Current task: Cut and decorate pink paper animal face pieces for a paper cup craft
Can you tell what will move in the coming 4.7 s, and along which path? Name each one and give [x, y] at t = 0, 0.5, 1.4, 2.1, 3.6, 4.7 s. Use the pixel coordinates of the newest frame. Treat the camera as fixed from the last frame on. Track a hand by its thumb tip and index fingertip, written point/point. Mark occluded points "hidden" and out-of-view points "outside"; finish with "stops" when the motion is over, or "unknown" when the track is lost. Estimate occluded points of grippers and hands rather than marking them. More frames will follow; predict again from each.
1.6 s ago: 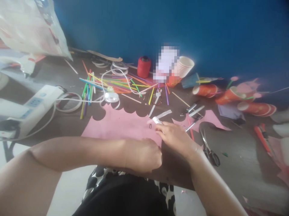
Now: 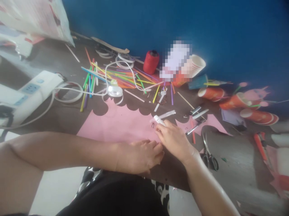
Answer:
white glue tube: [159, 121] [160, 120] [160, 120] [165, 118] [167, 115] [165, 113]
left hand: [149, 172]/[161, 154] [149, 172]/[161, 154] [148, 172]/[160, 155] [150, 165]/[157, 143] [154, 161]/[158, 138] [149, 138]/[151, 130]
right hand: [158, 130]/[155, 127] [158, 130]/[155, 128] [159, 130]/[156, 129] [162, 127]/[160, 126] [165, 125]/[161, 124] [162, 122]/[158, 118]

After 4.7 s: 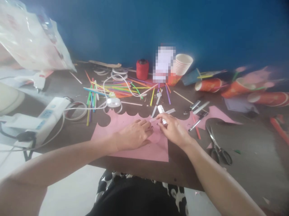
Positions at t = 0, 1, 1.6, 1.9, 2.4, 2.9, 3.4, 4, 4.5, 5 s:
white glue tube: [162, 114] [165, 113] [193, 100] [280, 124] [240, 126] [200, 127] [169, 132] [180, 136] [170, 138] [168, 136]
round pink paper animal face: hidden hidden [235, 136] [235, 136] [236, 138] [191, 132] [156, 133] [155, 130] stops
small pink paper ear piece: hidden [160, 120] [155, 124] [154, 122] [154, 120] [155, 117] [158, 120] [161, 126] stops
left hand: [151, 141]/[153, 133] [156, 124]/[158, 123] [154, 123]/[155, 124] [156, 121]/[155, 122] [157, 121]/[155, 121] [156, 118]/[154, 118] [159, 119]/[155, 119] [162, 126]/[159, 126] [163, 126]/[163, 127] [163, 126]/[163, 128]
right hand: [161, 123]/[156, 120] [162, 123]/[156, 116] [191, 103]/[192, 98] [255, 125]/[268, 118] [238, 136]/[232, 126] [192, 135]/[189, 126] [161, 140]/[163, 131] [179, 139]/[177, 130] [166, 141]/[166, 132] [164, 138]/[163, 130]

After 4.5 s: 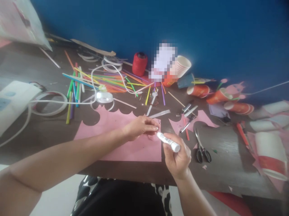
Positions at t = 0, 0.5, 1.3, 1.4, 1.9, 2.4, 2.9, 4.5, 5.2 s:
white glue tube: [168, 142] [166, 140] [164, 141] [164, 143] [174, 142] [169, 141] [170, 141] [157, 91] [152, 90]
left hand: [160, 128]/[159, 129] [160, 128]/[160, 130] [160, 128]/[160, 131] [160, 128]/[160, 131] [159, 131]/[160, 133] [159, 132]/[160, 133] [160, 132]/[161, 134] [157, 133]/[159, 135] [157, 133]/[158, 134]
right hand: [164, 144]/[165, 136] [161, 141]/[161, 134] [159, 142]/[160, 136] [159, 143]/[159, 136] [166, 143]/[166, 137] [164, 141]/[164, 136] [166, 141]/[165, 136] [158, 89]/[157, 90] [150, 88]/[150, 91]

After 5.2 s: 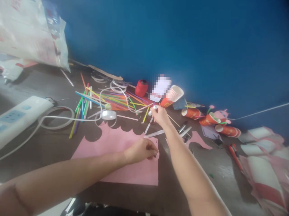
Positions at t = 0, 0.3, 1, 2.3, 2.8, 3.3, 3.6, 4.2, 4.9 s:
white glue tube: [153, 110] [161, 113] [178, 119] stops
left hand: [156, 153]/[157, 155] [157, 152]/[157, 154] [157, 145]/[157, 139] [158, 163]/[161, 165] unknown

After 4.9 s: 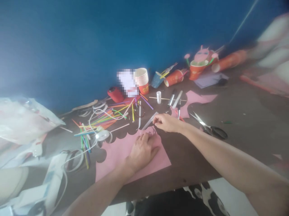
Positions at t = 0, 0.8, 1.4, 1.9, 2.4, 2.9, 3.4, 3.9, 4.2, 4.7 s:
round pink paper animal face: [156, 139] [155, 139] [157, 140] [152, 135] [148, 125] [147, 130] [152, 130] [150, 127] stops
small pink paper ear piece: [154, 131] hidden hidden hidden [150, 118] stops
left hand: [157, 148]/[156, 135] [160, 151]/[156, 151] [152, 148]/[148, 141] [157, 139]/[154, 135] [152, 126]/[150, 127] [146, 128]/[146, 134] [148, 128]/[149, 132] [145, 125]/[147, 128] [145, 126]/[147, 131] [147, 127]/[148, 131]
right hand: [157, 124]/[155, 125] [156, 132]/[156, 133] [161, 134]/[159, 135] [155, 127]/[152, 124] [151, 123]/[152, 124] [149, 127]/[153, 131] [151, 121]/[153, 126] [151, 127]/[154, 130] [151, 126]/[153, 128] [150, 127]/[149, 129]

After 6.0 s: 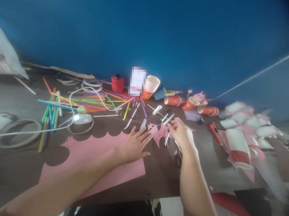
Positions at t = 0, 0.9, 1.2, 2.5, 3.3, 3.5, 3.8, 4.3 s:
red paper cup: hidden hidden hidden [138, 125] [138, 125] [142, 131] [141, 133] [137, 132]
thin pen with black grip: [167, 138] [155, 127] [159, 138] stops
translucent plastic tube: [143, 124] [141, 130] [139, 132] [143, 124] stops
left hand: [151, 153]/[154, 135] [139, 133]/[142, 129] [139, 133]/[142, 129] [141, 131]/[134, 116] [138, 137]/[137, 123] [143, 142]/[136, 122] [141, 144]/[138, 122] [138, 138]/[136, 123]
right hand: [169, 125]/[171, 123] [155, 130]/[157, 126] [162, 110]/[159, 110] [148, 129]/[144, 121] [137, 139]/[144, 123] [137, 141]/[146, 124] [139, 142]/[144, 127] [135, 143]/[141, 128]

